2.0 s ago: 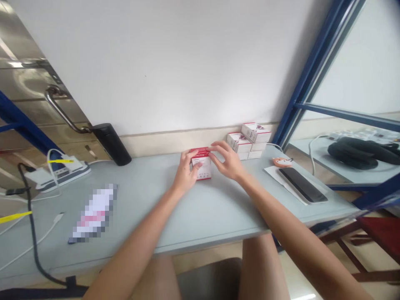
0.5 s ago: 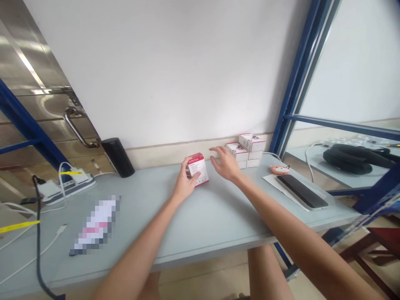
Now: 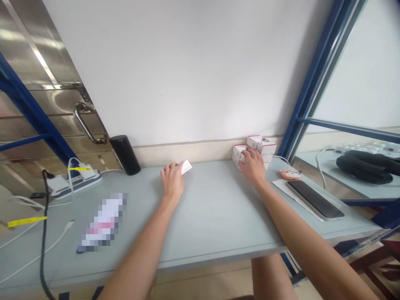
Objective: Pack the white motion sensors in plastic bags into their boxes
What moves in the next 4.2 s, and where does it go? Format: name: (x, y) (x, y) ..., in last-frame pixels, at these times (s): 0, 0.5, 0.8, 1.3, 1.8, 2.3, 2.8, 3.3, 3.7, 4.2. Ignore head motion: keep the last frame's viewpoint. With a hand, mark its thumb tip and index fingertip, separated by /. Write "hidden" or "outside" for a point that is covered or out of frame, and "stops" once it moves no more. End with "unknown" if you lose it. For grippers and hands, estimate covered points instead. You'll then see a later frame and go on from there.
red and white cardboard box: (241, 153) (241, 154) (242, 155) (216, 161) (211, 170) (211, 172) (220, 170) (215, 173) (212, 172) (208, 170)
left hand: (180, 173)/(184, 162) (179, 183)/(191, 167) (182, 176)/(184, 166) (198, 173)/(197, 162) (210, 175)/(201, 157) (204, 176)/(208, 158) (211, 180)/(218, 167) (209, 180)/(217, 169) (213, 180)/(212, 167) (209, 176)/(211, 170)
right hand: (242, 161)/(243, 152) (242, 163)/(242, 152) (242, 162)/(242, 152) (223, 160)/(223, 157) (215, 169)/(214, 156) (213, 174)/(214, 161) (226, 158)/(225, 168) (217, 168)/(217, 159) (227, 161)/(222, 157) (219, 170)/(213, 165)

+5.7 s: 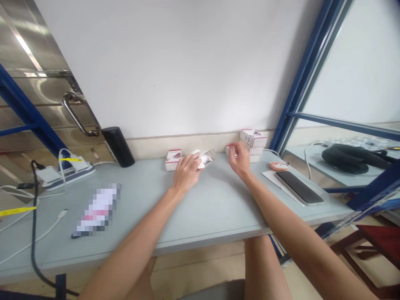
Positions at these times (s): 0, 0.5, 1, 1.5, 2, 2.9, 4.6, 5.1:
right hand: (230, 149)/(228, 148) (212, 161)/(206, 157) (230, 147)/(230, 147) (242, 150)/(241, 151) (241, 152)/(241, 148) (211, 159)/(206, 157) (231, 145)/(228, 147) (237, 145)/(236, 148)

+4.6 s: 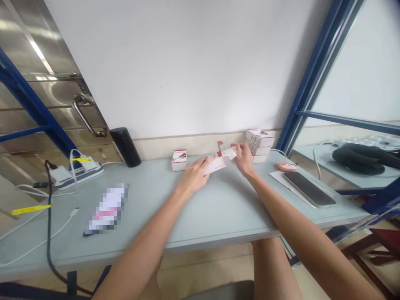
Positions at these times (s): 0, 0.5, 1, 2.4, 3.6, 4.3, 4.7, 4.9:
white motion sensor: (229, 154) (232, 152) (224, 156) (194, 158) (204, 164) (209, 169) stops
clear plastic bag: (229, 153) (232, 152) (219, 157) hidden hidden hidden hidden hidden
left hand: (207, 173)/(214, 159) (214, 169)/(212, 158) (218, 168)/(210, 156) (189, 151)/(196, 149) (199, 156)/(204, 155) (203, 157)/(212, 157) (204, 159)/(212, 158) (206, 159)/(216, 159)
right hand: (237, 144)/(234, 147) (244, 145)/(242, 148) (229, 150)/(231, 150) (234, 144)/(232, 144) (224, 151)/(220, 143) (218, 153)/(212, 161) (217, 154)/(213, 159) (221, 150)/(218, 158)

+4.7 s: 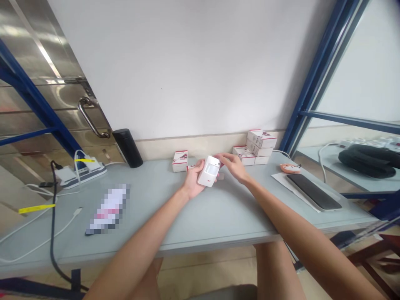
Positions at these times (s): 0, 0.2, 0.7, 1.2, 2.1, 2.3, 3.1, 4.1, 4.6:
white motion sensor: (209, 171) (210, 172) (214, 179) (212, 180) (207, 171) (197, 163) (187, 160) (198, 165) (194, 162)
clear plastic bag: hidden hidden hidden hidden hidden hidden hidden (218, 148) (205, 146)
left hand: (204, 160)/(212, 159) (206, 160)/(216, 160) (213, 167)/(217, 167) (211, 169)/(215, 169) (203, 159)/(213, 163) (191, 154)/(200, 153) (183, 153)/(189, 151) (195, 157)/(199, 158) (190, 154)/(195, 149)
right hand: (217, 155)/(213, 160) (221, 151)/(219, 159) (252, 137)/(246, 144) (250, 138)/(248, 147) (217, 154)/(219, 164) (218, 154)/(212, 157) (216, 146)/(212, 145) (227, 144)/(224, 144) (211, 150)/(211, 145)

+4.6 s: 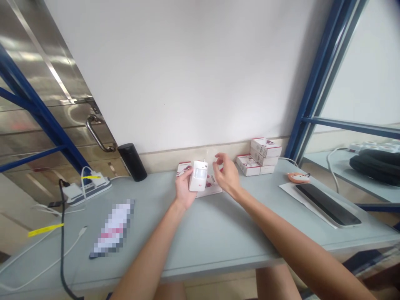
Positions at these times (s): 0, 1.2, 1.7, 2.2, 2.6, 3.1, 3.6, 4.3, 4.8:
white motion sensor: (199, 176) (200, 175) (198, 175) (198, 176) (200, 176) (197, 174) (200, 169) (201, 167) (203, 166)
clear plastic bag: (209, 159) (210, 156) (210, 157) (208, 155) (208, 156) (200, 155) (202, 153) (199, 158) (201, 161)
left hand: (194, 169)/(200, 163) (199, 169)/(201, 164) (197, 168)/(196, 162) (195, 167)/(195, 162) (204, 170)/(199, 162) (195, 167)/(189, 167) (198, 167)/(191, 167) (200, 174)/(198, 168) (202, 175)/(200, 169)
right hand: (216, 163)/(215, 158) (211, 170)/(207, 166) (208, 172)/(203, 167) (208, 172)/(201, 164) (208, 171)/(201, 169) (205, 173)/(202, 167) (204, 172)/(207, 162) (208, 170)/(206, 169) (212, 172)/(212, 174)

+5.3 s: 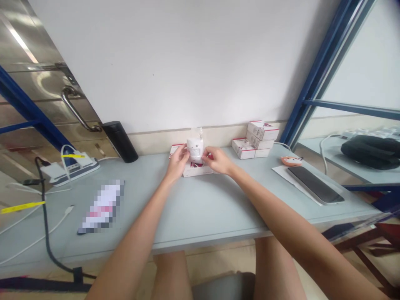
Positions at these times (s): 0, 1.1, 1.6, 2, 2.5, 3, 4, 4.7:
white motion sensor: (196, 149) (196, 147) (197, 150) (196, 149) (195, 150) (188, 146) (186, 146) (183, 146)
clear plastic bag: (196, 143) (196, 143) (197, 148) (196, 146) (195, 147) (186, 143) (185, 146) (183, 146)
left hand: (193, 152)/(191, 146) (199, 160)/(196, 152) (198, 156)/(193, 147) (202, 161)/(194, 149) (199, 164)/(195, 148) (189, 149)/(190, 146) (184, 147)/(187, 147) (182, 149)/(182, 148)
right hand: (203, 158)/(205, 160) (202, 157)/(200, 146) (203, 148)/(206, 152) (204, 147)/(201, 151) (196, 162)/(197, 155) (197, 147)/(198, 141) (195, 148)/(196, 153) (204, 146)/(206, 147)

